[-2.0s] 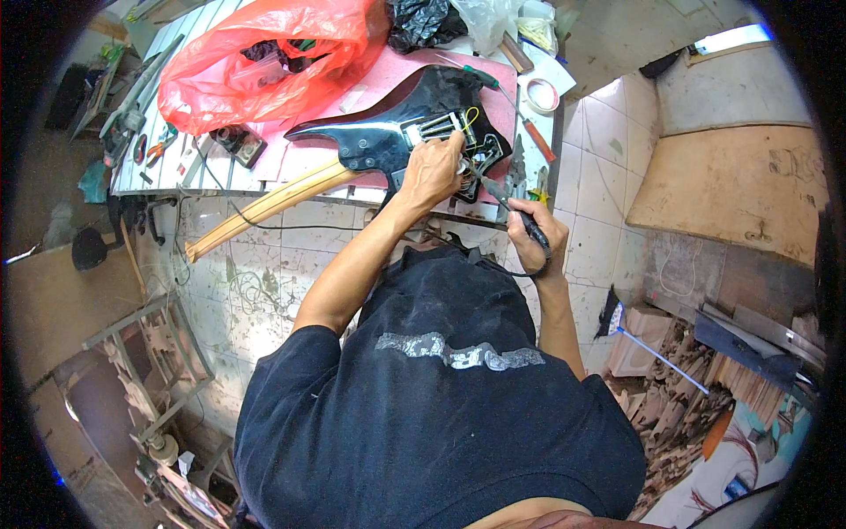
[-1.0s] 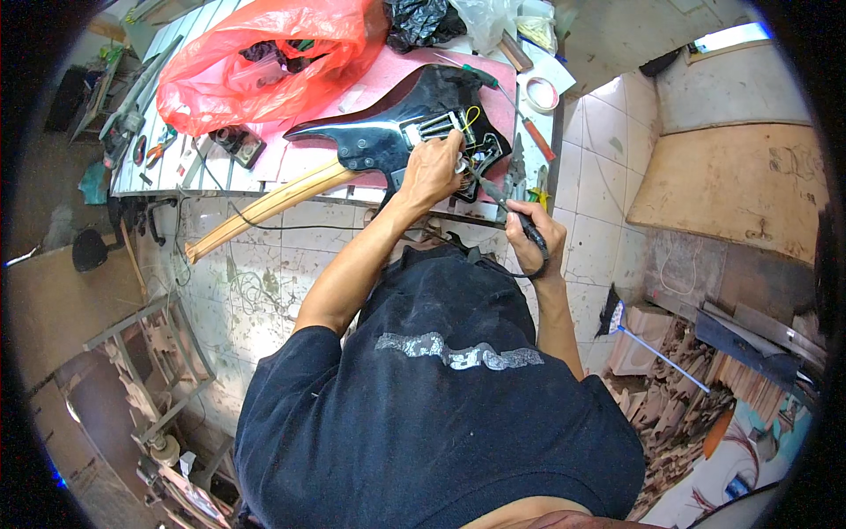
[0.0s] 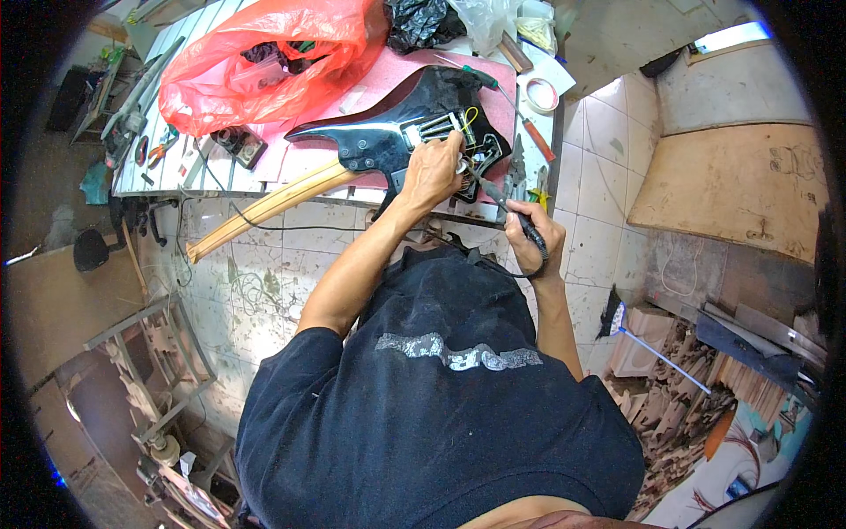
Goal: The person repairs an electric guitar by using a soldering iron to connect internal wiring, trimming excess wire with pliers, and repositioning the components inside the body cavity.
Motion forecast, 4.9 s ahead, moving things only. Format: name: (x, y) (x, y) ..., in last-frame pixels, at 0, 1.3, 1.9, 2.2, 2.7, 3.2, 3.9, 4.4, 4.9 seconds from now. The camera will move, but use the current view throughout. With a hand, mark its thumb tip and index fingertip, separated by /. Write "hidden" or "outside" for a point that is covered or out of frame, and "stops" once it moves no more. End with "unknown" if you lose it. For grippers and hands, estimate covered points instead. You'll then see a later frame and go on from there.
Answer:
black-handled soldering iron: (510, 206) (509, 207) (544, 207) (554, 206) (560, 213) (547, 213) (536, 215) (513, 210) (509, 207)
small white solder spool: hidden hidden (276, 150) (275, 150) (298, 163) stops
left hand: (459, 167)/(456, 145) (456, 165)/(454, 144) (290, 150)/(289, 154) (307, 158)/(290, 148) (433, 177)/(434, 166) (446, 176)/(450, 169) (452, 173)/(452, 168) stops
right hand: (512, 215)/(513, 203) (511, 215)/(512, 202) (561, 230)/(557, 215) (571, 223)/(566, 207) (574, 228)/(570, 215) (562, 229)/(559, 217) (548, 227)/(546, 216) (518, 219)/(519, 210) (513, 214)/(514, 207)

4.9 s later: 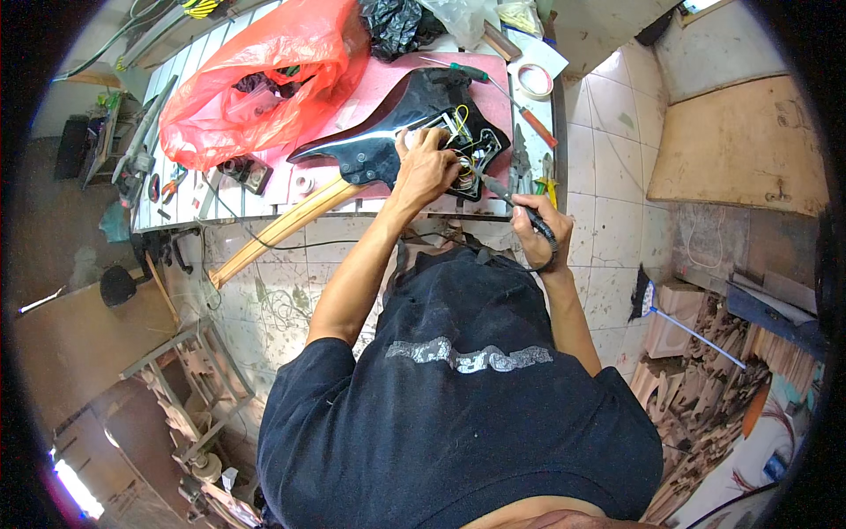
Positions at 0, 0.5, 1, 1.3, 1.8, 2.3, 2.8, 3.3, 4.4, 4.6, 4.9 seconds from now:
right hand: (517, 208)/(518, 199) (516, 215)/(516, 204) (514, 216)/(514, 203) (512, 217)/(513, 205) (510, 221)/(511, 208) (511, 219)/(512, 208) (510, 220)/(511, 209) (508, 223)/(510, 211) (508, 224)/(509, 210) (508, 225)/(509, 211) (524, 228)/(526, 217)

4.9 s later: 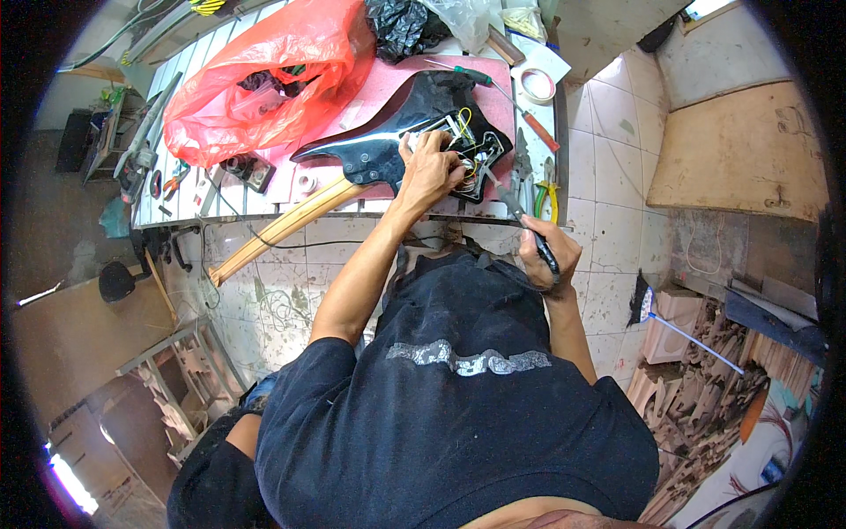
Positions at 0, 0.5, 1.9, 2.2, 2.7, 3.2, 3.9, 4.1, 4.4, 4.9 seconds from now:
black-handled soldering iron: (521, 216) (538, 215) (546, 187) (435, 178) (316, 199) (232, 190) (240, 177) stops
left hand: (461, 171)/(456, 165) (461, 172)/(456, 167) (352, 164)/(346, 158) (397, 186)/(418, 201) (333, 199)/(358, 199) (242, 180)/(257, 183) (229, 160)/(242, 158) stops
right hand: (526, 230)/(528, 219) (542, 228)/(543, 215) (553, 214)/(560, 194) (449, 207)/(455, 186) (361, 214)/(332, 192) (376, 200)/(367, 174) (550, 183)/(551, 173) (533, 184)/(532, 175) (538, 174)/(535, 166) (522, 171)/(519, 165)

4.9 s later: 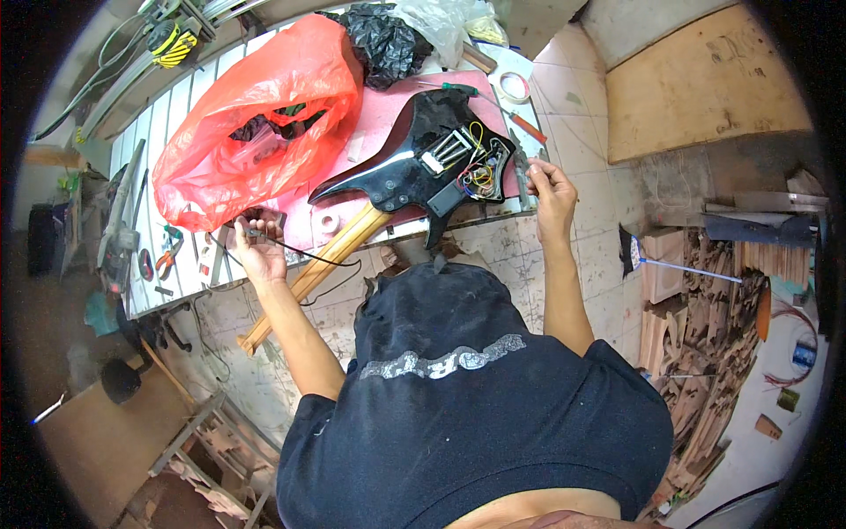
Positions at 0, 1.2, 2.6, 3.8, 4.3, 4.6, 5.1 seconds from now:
pliers with yellow-green handles: (535, 183) (557, 164) stops
yellow wire: (476, 134) (476, 134) (487, 175) (488, 181) stops
left hand: (234, 222)/(246, 220) (454, 204)/(443, 172) (460, 185)/(456, 187) (472, 188)/(467, 184) (471, 184)/(463, 185) (474, 188)/(465, 182) (476, 192)/(470, 179)
right hand: (533, 166)/(528, 162) (488, 139)/(472, 116) (496, 182)/(485, 161) (495, 184)/(488, 173) (491, 190)/(485, 182) (487, 190)/(480, 181) (485, 178)/(480, 172)

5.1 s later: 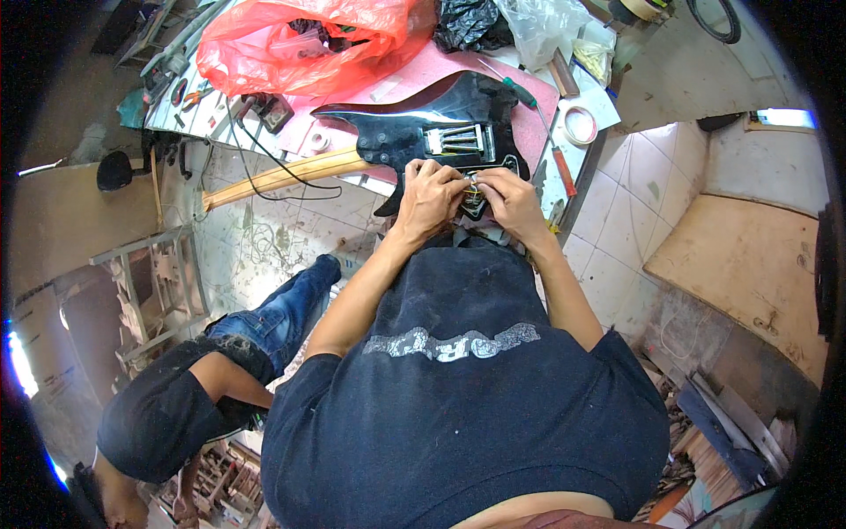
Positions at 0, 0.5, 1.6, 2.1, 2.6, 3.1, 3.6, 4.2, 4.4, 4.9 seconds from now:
left hand: (466, 195)/(469, 179) (461, 186)/(466, 176) (475, 193)/(467, 177) (471, 183)/(466, 173) (469, 178)/(468, 172) (473, 182)/(467, 178) (472, 178)/(467, 175) (469, 182)/(473, 175) (469, 183)/(473, 174) (462, 190)/(469, 178)

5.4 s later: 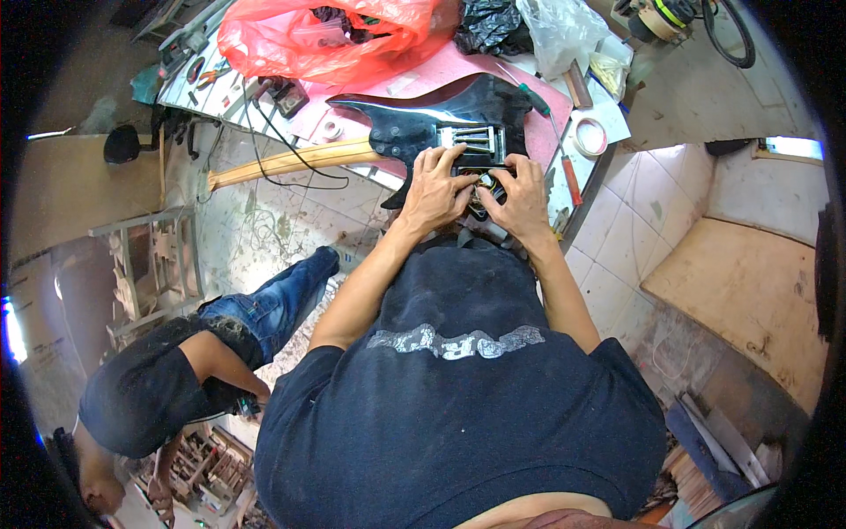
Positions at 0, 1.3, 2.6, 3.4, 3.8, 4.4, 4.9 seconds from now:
yellow wire: (482, 185) (485, 184) (483, 188) (526, 185) hidden hidden hidden
left hand: (473, 191)/(477, 177) (470, 186)/(473, 175) (460, 190)/(471, 179) (463, 189)/(472, 177) (451, 185)/(451, 173) (461, 181)/(440, 152) (462, 178)/(444, 146)
right hand: (484, 192)/(496, 172) (501, 200)/(498, 193) (494, 194)/(496, 189) (544, 171)/(542, 171) (560, 170)/(562, 161) (478, 180)/(481, 175) (477, 188)/(478, 178)

